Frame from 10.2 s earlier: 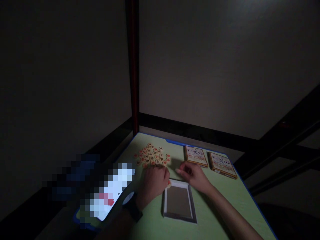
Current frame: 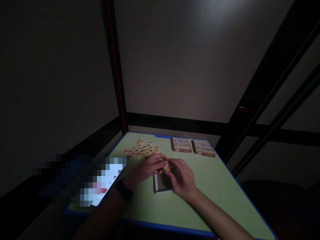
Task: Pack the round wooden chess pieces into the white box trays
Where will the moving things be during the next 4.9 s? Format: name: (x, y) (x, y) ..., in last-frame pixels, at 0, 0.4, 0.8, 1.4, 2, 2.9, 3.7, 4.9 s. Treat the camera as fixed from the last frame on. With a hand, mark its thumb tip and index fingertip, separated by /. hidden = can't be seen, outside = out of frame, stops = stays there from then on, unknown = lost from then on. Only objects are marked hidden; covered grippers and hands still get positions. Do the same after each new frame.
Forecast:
round wooden chess piece: (164, 162) (164, 161) (163, 164) (162, 171) (158, 175) (158, 175) hidden hidden
round wooden chess piece: (167, 168) (170, 163) (167, 166) (164, 170) (159, 173) stops
left hand: (169, 163)/(167, 163) (166, 155)/(165, 162) (166, 155)/(163, 165) (153, 150)/(153, 158) (155, 163)/(155, 170) (155, 163)/(156, 170) (160, 179)/(156, 174) (158, 179)/(155, 174)
right hand: (169, 171)/(167, 161) (174, 167)/(169, 160) (168, 170)/(165, 164) (164, 174)/(161, 167) (159, 178)/(155, 173) (158, 179)/(154, 174) (172, 160)/(170, 156) (173, 160)/(170, 158)

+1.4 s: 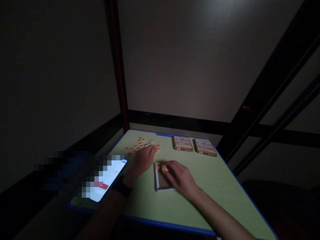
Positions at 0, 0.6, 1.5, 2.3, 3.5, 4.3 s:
round wooden chess piece: (166, 168) (160, 171) stops
left hand: (154, 148)/(154, 155) (156, 161)/(157, 168) (156, 161)/(157, 168) (161, 177)/(157, 171) stops
right hand: (165, 172)/(162, 165) (160, 176)/(156, 171) (159, 177)/(156, 171) (174, 158)/(171, 155) (174, 158)/(172, 157) (166, 150)/(161, 148)

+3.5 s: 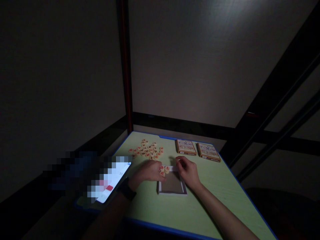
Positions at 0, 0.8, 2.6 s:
round wooden chess piece: (162, 149) (162, 149) (166, 176)
right hand: (178, 162)/(175, 160) (169, 153)/(164, 151) (172, 179)/(168, 176)

